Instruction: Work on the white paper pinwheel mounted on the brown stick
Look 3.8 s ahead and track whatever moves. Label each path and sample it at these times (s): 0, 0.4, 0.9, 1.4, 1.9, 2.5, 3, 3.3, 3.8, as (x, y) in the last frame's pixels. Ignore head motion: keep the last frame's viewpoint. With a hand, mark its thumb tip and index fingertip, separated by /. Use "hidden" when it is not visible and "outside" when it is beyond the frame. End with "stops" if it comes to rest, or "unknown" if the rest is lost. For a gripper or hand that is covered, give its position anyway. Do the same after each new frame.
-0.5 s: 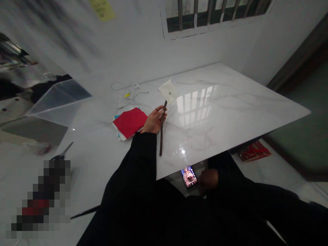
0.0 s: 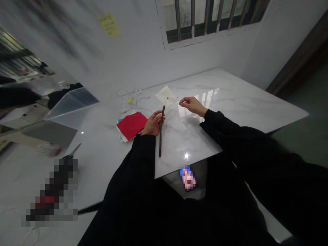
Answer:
right hand: (182, 106)/(180, 107) (187, 107)/(183, 105) (186, 109)/(183, 102) (181, 117)/(179, 120) (185, 109)/(181, 107) (182, 122)/(181, 124) (182, 114)/(179, 114) (183, 113)/(181, 113) (184, 112)/(181, 113)

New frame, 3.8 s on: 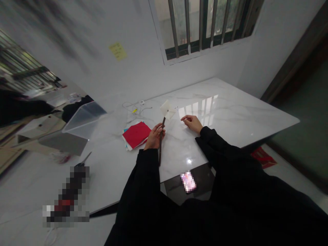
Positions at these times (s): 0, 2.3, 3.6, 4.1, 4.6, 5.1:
white paper pinwheel on a brown stick: (167, 110) (174, 107) (169, 110) stops
left hand: (163, 128)/(161, 124) (168, 124)/(168, 121) (163, 128)/(160, 127) stops
right hand: (184, 121)/(182, 121) (184, 117)/(184, 109) (181, 128)/(181, 132) (181, 122)/(176, 117) (183, 120)/(179, 115) (181, 128)/(179, 130)

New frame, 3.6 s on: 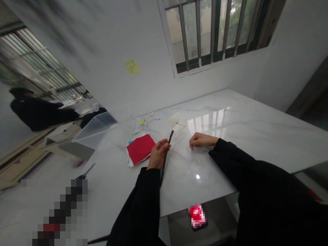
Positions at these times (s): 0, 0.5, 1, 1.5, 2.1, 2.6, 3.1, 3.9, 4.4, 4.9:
white paper pinwheel on a brown stick: (177, 123) (178, 124) (177, 124) (178, 124) (180, 124) (180, 125) (182, 126) stops
left hand: (169, 143)/(166, 140) (170, 145)/(168, 141) (170, 144)/(167, 141) (171, 144)/(168, 141) (172, 145)/(168, 141) (172, 145)/(169, 140) (173, 145)/(170, 141) (175, 146)/(172, 142) stops
right hand: (190, 143)/(190, 147) (190, 137)/(185, 130) (192, 134)/(188, 128) (190, 144)/(187, 146) (192, 151)/(188, 152) (202, 163)/(193, 164) (196, 128)/(197, 119) (197, 157)/(190, 158) (205, 159)/(195, 159) (195, 128)/(193, 114)

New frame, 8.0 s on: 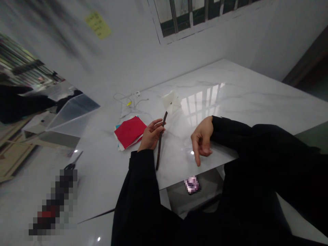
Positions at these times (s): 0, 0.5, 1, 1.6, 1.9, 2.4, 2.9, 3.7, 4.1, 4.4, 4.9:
white paper pinwheel on a brown stick: (171, 103) (169, 102) (159, 95) (159, 106) (156, 110) (155, 110) (161, 113) (163, 112) (166, 110) stops
left hand: (164, 128)/(162, 121) (164, 128)/(162, 121) (162, 121)/(158, 114) (153, 112)/(156, 112) (154, 108)/(156, 106) (156, 109)/(156, 105) (163, 111)/(162, 106) (164, 112)/(163, 106) (162, 111)/(162, 110) (166, 108)/(164, 115) (168, 110)/(166, 116)
right hand: (205, 153)/(193, 157) (185, 132)/(177, 129) (170, 123)/(172, 128) (157, 137)/(163, 138) (159, 145)/(165, 144) (165, 109)/(167, 113) (165, 111)/(165, 112) (166, 110)/(166, 111) (169, 107)/(170, 108) stops

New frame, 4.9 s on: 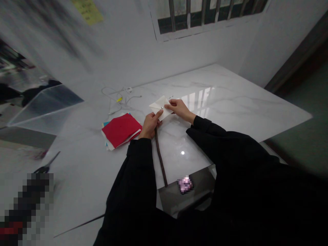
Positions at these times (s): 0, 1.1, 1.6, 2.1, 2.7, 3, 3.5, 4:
right hand: (164, 106)/(165, 107) (163, 110)/(162, 110) (166, 109)/(164, 105) (166, 107)/(167, 100) (163, 110)/(163, 108) (164, 110)/(163, 108) (164, 111)/(165, 110) (169, 98)/(169, 101)

